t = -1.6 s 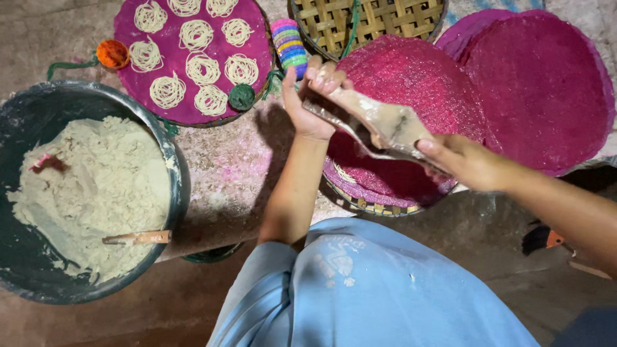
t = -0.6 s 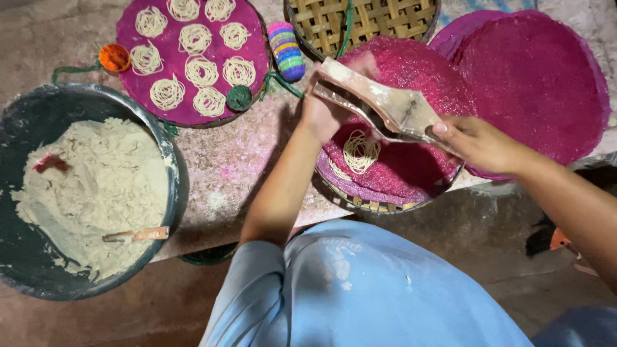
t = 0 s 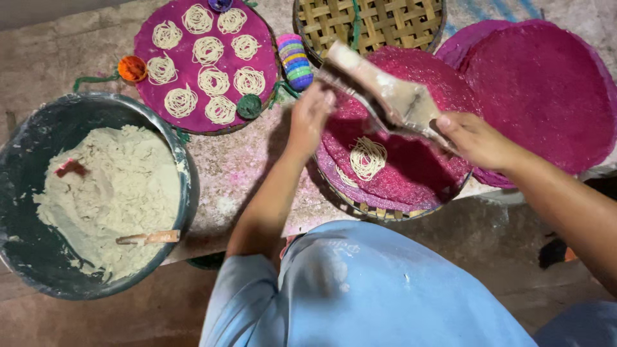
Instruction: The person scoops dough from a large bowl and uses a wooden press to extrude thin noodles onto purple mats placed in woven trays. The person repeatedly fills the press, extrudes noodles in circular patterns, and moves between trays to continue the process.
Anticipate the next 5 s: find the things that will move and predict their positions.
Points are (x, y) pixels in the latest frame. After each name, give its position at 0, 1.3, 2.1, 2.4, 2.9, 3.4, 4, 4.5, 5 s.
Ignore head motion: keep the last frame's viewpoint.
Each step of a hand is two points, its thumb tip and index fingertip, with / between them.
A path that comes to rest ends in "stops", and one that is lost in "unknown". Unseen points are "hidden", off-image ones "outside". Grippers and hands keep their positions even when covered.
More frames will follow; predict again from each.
wooden noodle press: (395, 100) (359, 73) (371, 52) (322, 181) (231, 245) (69, 227) (56, 240) (49, 241) (40, 232)
wooden-handled dough knife: (149, 238) (149, 238) (149, 238) (149, 238) (149, 238) (149, 238) (193, 188) (166, 207) (177, 191)
left hand: (333, 91)/(345, 72) (283, 36)/(299, 47) (325, 114)/(316, 74) (340, 179)/(340, 144) (181, 268)/(198, 247) (94, 253)/(97, 246) (88, 236)/(49, 236) (78, 235)/(42, 238) (63, 226)/(28, 229)
right hand: (437, 121)/(434, 147) (397, 78)/(409, 86) (401, 88)/(405, 79) (394, 192)/(383, 119) (331, 220)/(330, 198) (73, 170)/(47, 159) (209, 179)/(210, 172) (187, 202)/(166, 205) (189, 184)/(170, 186)

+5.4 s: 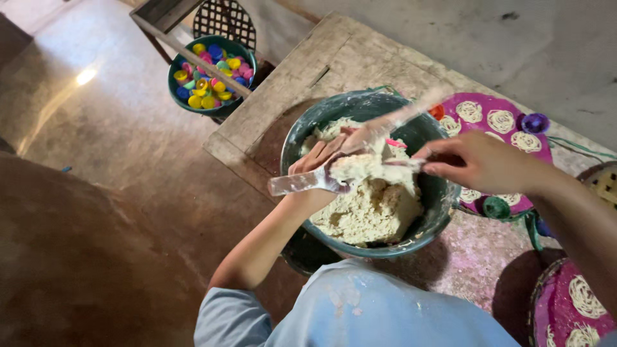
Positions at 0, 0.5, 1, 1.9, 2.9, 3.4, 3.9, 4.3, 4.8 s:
wooden noodle press: (337, 159) (346, 155) (334, 146) (350, 140) (345, 161) (332, 148) (307, 129) (404, 180) (515, 344)
wooden-handled dough knife: (397, 164) (386, 157) (368, 133) (384, 151) (360, 175) (328, 151) (350, 188) stops
left hand: (344, 184)/(342, 150) (352, 171)/(350, 140) (347, 161)/(340, 136) (327, 149)/(331, 114) (358, 191)/(355, 154) (335, 166)/(326, 137) (312, 153)/(284, 119) (390, 218)/(397, 207) (499, 342)/(509, 325)
right hand: (423, 169)/(411, 161) (418, 167)/(414, 162) (406, 170)/(397, 149) (408, 163)/(400, 151) (402, 188)/(384, 176) (370, 188)/(359, 160) (371, 204)/(362, 187) (488, 208)/(461, 149) outside

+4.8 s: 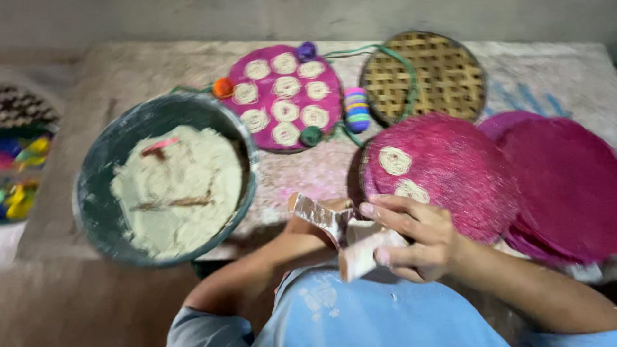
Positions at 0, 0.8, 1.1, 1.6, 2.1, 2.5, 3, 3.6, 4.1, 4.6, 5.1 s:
wooden noodle press: (352, 236) (565, 260) (559, 249) (469, 201) (445, 202) (429, 192) (429, 184) (427, 170) (439, 171) (413, 143) (410, 135)
woven tray lined with glittery magenta mat: (440, 181) (422, 190) (429, 194) (435, 182) stops
left hand: (358, 239)/(363, 220) (393, 123)/(395, 120) (366, 157)/(372, 143) (356, 194)/(337, 167) (378, 143)/(402, 124) (359, 128)/(376, 121) (353, 119)/(372, 119) (367, 152)/(382, 167) (362, 142)/(359, 141) (345, 92)/(364, 89) (347, 85)/(362, 86)
right hand: (387, 257)/(381, 244) (511, 313)/(503, 263) (512, 296)/(497, 247) (499, 247)/(449, 224) (502, 235)/(485, 258) (470, 213)/(450, 244) (463, 204)/(451, 236) (463, 190)/(445, 210) (479, 198)/(445, 202) (448, 164)/(436, 193) (443, 154)/(435, 183)

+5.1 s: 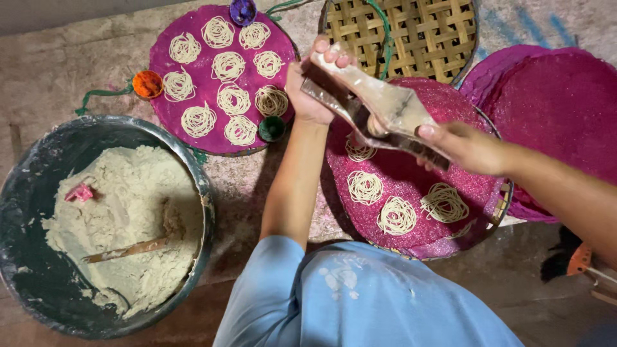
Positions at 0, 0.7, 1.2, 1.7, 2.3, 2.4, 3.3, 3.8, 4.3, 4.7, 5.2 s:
wooden noodle press: (388, 111) (395, 103) (423, 133) (425, 149) (444, 150) (450, 137) (440, 132) (395, 96) (398, 92) (410, 78) (431, 70)
left hand: (300, 59)/(320, 57) (342, 88)/(367, 97) (325, 107)/(356, 82) (359, 81)/(374, 93) (372, 81)/(386, 93) (378, 73)/(395, 83) (375, 122)/(385, 99) (318, 31)/(338, 49) (321, 34)/(340, 50) (350, 34)/(378, 40) (372, 92)/(362, 64)
right hand: (428, 128)/(421, 156) (435, 116)/(424, 138) (469, 159)/(443, 185) (466, 173)/(455, 198) (478, 168)/(474, 199) (487, 161)/(484, 187) (486, 157)/(461, 179) (431, 107)/(429, 133) (433, 100)/(431, 124) (452, 87)/(450, 109) (468, 91)/(460, 111)

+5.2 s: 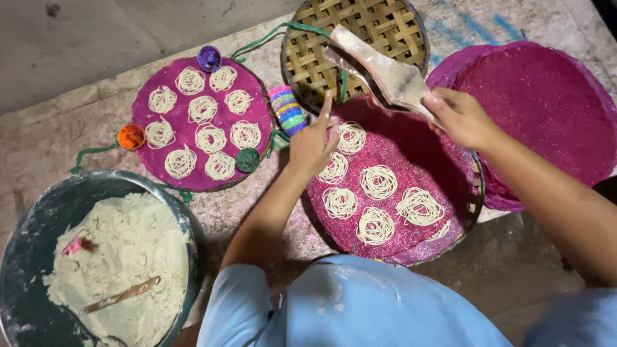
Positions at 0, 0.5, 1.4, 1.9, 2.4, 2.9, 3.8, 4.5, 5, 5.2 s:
wooden noodle press: (390, 83) (398, 88) (405, 76) (417, 61) (285, 165) (190, 335) (59, 310) (50, 317) (66, 303) (100, 268)
wooden-handled dough knife: (122, 295) (122, 295) (122, 295) (122, 295) (122, 295) (118, 286) (112, 271) (120, 282) (56, 298) (69, 306)
left hand: (339, 112)/(328, 87) (321, 38)/(346, 56) (335, 36)/(359, 41) (378, 82)/(368, 61) (315, 179)/(315, 158) (149, 345)/(169, 314) (88, 307)/(73, 309) (81, 310)/(68, 316) (111, 290)/(46, 283) (133, 267)/(96, 252)
right hand: (427, 97)/(426, 116) (434, 99)/(435, 116) (446, 85)/(450, 99) (449, 79)/(454, 92) (371, 200)/(372, 136) (247, 316)/(260, 277) (164, 234)/(165, 225) (156, 255)/(145, 257) (115, 241)/(123, 236) (137, 255)/(139, 240)

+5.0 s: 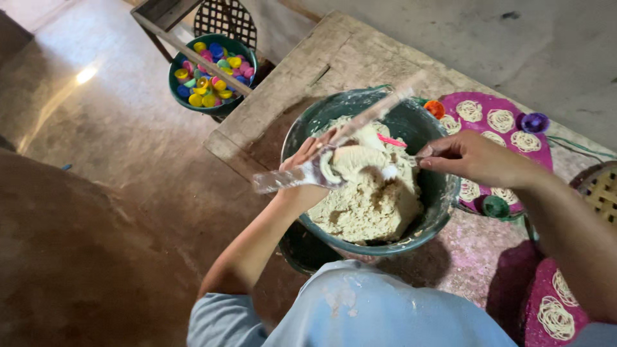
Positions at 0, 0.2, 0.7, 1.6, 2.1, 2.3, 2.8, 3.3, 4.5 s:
wooden noodle press: (323, 154) (356, 159) (349, 140) (360, 157) (346, 163) (353, 166) (324, 123) (297, 107) outside
wooden-handled dough knife: (400, 162) (377, 169) (360, 131) (386, 170) (378, 171) (371, 185) (357, 180) (361, 200) (377, 228)
left hand: (343, 176)/(336, 135) (368, 179)/(370, 150) (357, 152)/(354, 129) (365, 168)/(360, 130) (357, 180)/(358, 163) (357, 187)/(360, 156) (331, 142)/(323, 114) (308, 136)/(290, 111) outside/(610, 326)
right hand: (418, 163)/(407, 162) (398, 180)/(404, 173) (395, 172)/(387, 145) (395, 177)/(392, 174) (420, 178)/(404, 170) (401, 193)/(395, 187) (384, 196)/(378, 177) (383, 221)/(373, 199) outside

